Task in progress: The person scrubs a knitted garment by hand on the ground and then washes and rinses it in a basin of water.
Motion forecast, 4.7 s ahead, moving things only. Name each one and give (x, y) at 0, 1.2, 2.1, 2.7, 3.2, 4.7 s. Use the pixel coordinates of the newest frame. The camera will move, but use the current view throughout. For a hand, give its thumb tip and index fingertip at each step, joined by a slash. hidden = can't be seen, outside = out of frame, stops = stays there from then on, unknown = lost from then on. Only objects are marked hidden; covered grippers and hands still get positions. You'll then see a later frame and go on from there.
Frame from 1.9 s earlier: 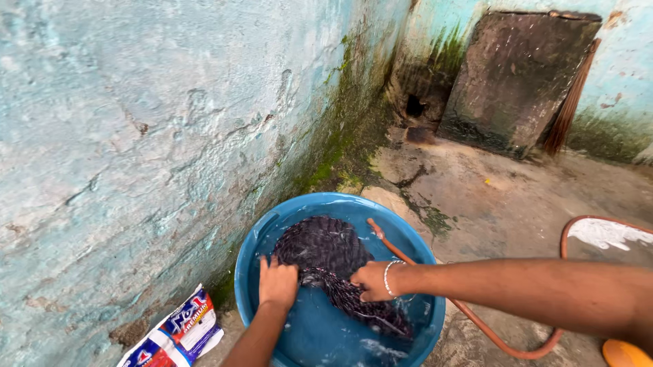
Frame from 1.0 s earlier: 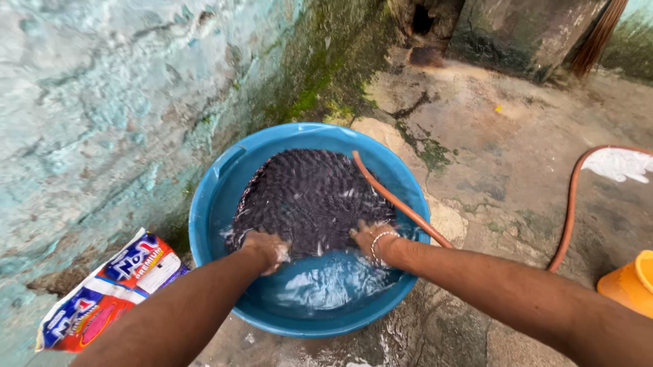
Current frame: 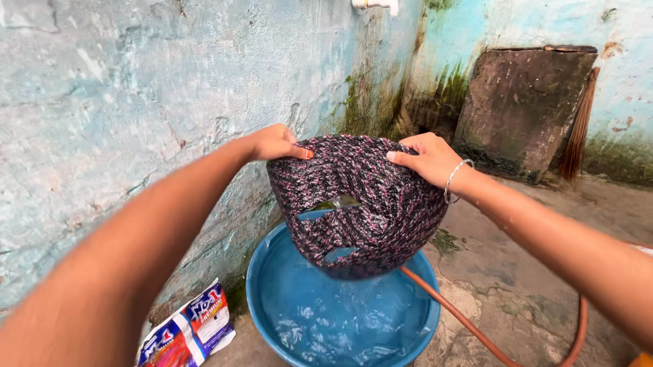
dark knitted garment: (357, 202) (343, 272) (353, 265) (358, 192) (347, 270) (339, 292)
left hand: (308, 159)/(290, 165) (293, 317)/(307, 292) (294, 236)/(291, 235) (293, 157)/(291, 155) (299, 287)/(300, 280) (319, 275)/(316, 265)
right hand: (391, 158)/(402, 165) (371, 349)/(364, 328) (385, 259)/(385, 252) (397, 168)/(393, 168) (388, 294)/(382, 281) (384, 291)/(375, 265)

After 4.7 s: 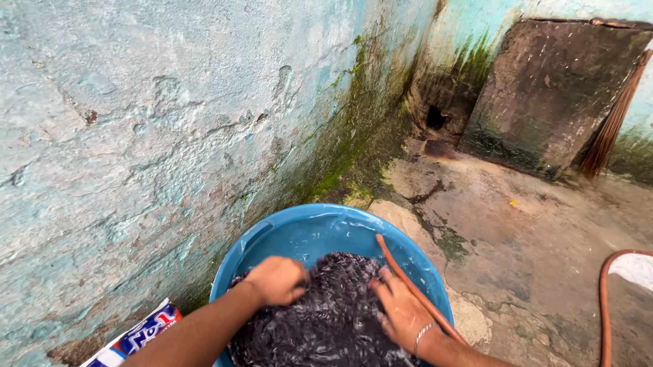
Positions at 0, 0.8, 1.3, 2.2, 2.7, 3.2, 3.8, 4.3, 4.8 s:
dark knitted garment: (326, 316) (325, 310) (335, 209) (324, 314) (319, 310) (320, 317) (335, 321) (325, 301) (349, 200)
left hand: (302, 293)/(299, 279) (294, 275)/(297, 260) (287, 168)/(286, 149) (288, 266)/(285, 250) (285, 269)/(276, 260) (280, 279)/(279, 262) (350, 269)/(345, 260) (315, 239)/(310, 230) (300, 149)/(304, 144)
right hand: (383, 317)/(372, 284) (380, 284)/(379, 271) (410, 174)/(423, 178) (373, 285)/(370, 271) (373, 287)/(374, 275) (371, 296)/(375, 288) (364, 274)/(365, 264) (392, 283)/(411, 280) (420, 149)/(430, 164)

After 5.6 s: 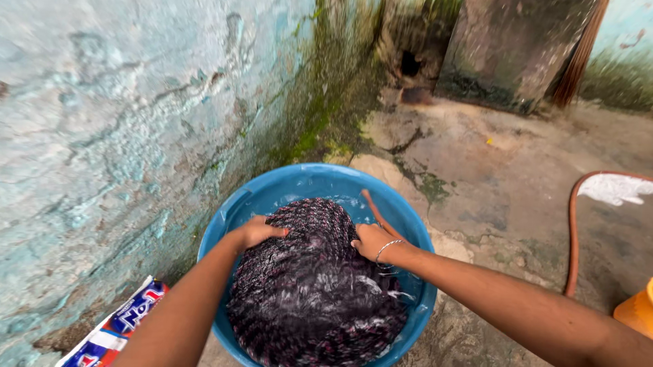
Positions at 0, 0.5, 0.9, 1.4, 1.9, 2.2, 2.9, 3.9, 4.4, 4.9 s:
dark knitted garment: (314, 283) (326, 292) (315, 280) (297, 206) (330, 192) (340, 261) (319, 279) (337, 164) (330, 230) (319, 276)
left hand: (287, 232)/(278, 225) (285, 242)/(262, 238) (281, 230)/(270, 231) (231, 153)/(233, 156) (234, 149)/(259, 143) (262, 199)/(254, 196) (307, 249)/(305, 234) (277, 127)/(256, 145) (289, 232)/(298, 243) (273, 232)/(265, 192)
right hand: (352, 244)/(362, 239) (358, 244)/(365, 242) (349, 241)/(355, 235) (352, 145)/(349, 150) (354, 99)/(352, 87) (326, 192)/(325, 181) (368, 276)/(394, 256) (393, 121)/(395, 101) (329, 157)/(324, 145) (312, 274)/(296, 222)

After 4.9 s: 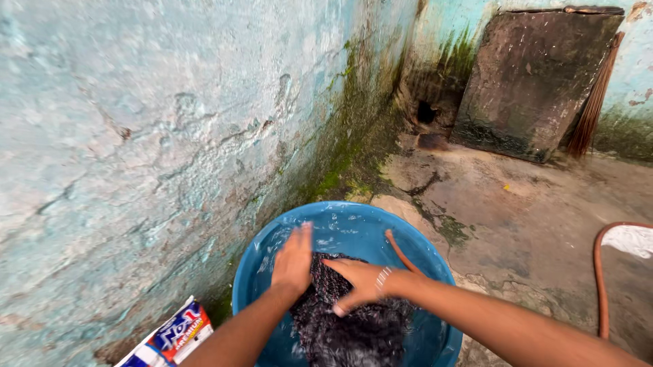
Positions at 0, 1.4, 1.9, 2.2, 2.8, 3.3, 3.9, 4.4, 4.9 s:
dark knitted garment: (347, 316) (345, 200) (350, 255) (345, 295) (339, 317) (340, 314) (347, 197) (351, 250) (336, 296)
left hand: (303, 269)/(298, 230) (274, 169)/(281, 157) (300, 201)/(302, 195) (300, 246)/(304, 241) (289, 298)/(304, 262) (292, 297)/(297, 280) (285, 148)/(288, 140) (299, 162)/(286, 166) (287, 235)/(287, 233)
right hand: (342, 313)/(326, 260) (406, 144)/(412, 145) (402, 195)/(417, 201) (387, 252)/(395, 242) (373, 307)/(362, 296) (383, 292)/(374, 284) (416, 147)/(421, 146) (414, 168)/(425, 175) (373, 259)/(378, 251)

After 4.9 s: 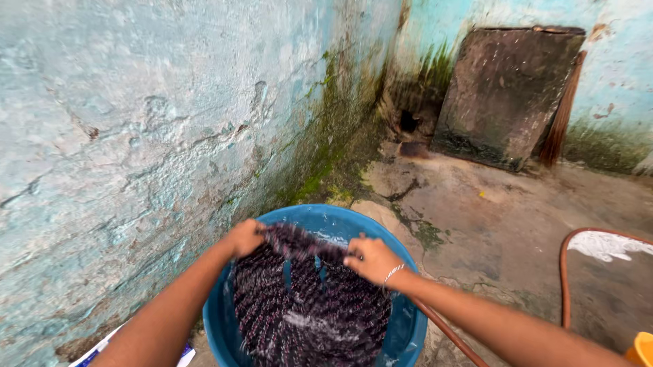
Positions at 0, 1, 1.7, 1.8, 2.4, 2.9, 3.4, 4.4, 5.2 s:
dark knitted garment: (311, 298) (323, 309) (303, 233) (299, 230) (330, 288) (328, 326) (326, 322) (317, 217) (307, 297)
left hand: (266, 238)/(266, 236) (288, 296)/(286, 257) (289, 170)/(283, 167) (286, 169)/(279, 169) (260, 265)/(270, 243) (279, 275)/(283, 267) (292, 299)/(307, 268) (284, 185)/(271, 188) (273, 260)/(260, 269)
right hand: (345, 261)/(351, 253) (337, 296)/(334, 279) (361, 262)/(371, 243) (367, 260)/(374, 249) (364, 218)/(373, 224) (351, 288)/(351, 269) (371, 304)/(369, 284) (364, 192)/(373, 177) (332, 273)/(341, 268)

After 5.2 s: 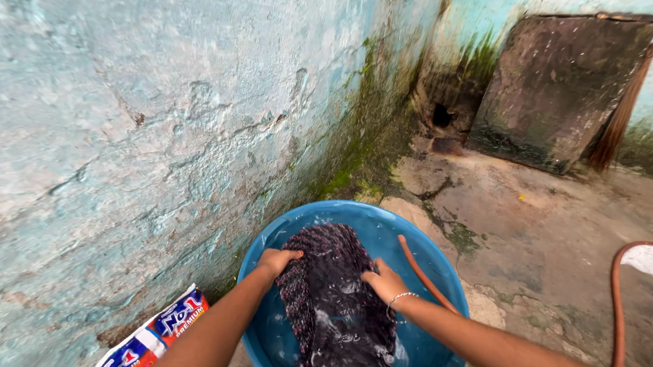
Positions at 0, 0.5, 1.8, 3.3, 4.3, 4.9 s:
dark knitted garment: (335, 296) (343, 298) (371, 203) (346, 297) (345, 279) (370, 205)
left hand: (301, 255)/(286, 263) (297, 254)/(282, 268) (325, 153)/(314, 164) (289, 289)/(286, 283) (312, 234)/(312, 225) (321, 191)/(327, 165)
right hand: (363, 274)/(372, 268) (369, 271)/(387, 274) (429, 181)/(437, 206) (390, 302)/(408, 295) (389, 268)/(389, 254) (412, 213)/(409, 191)

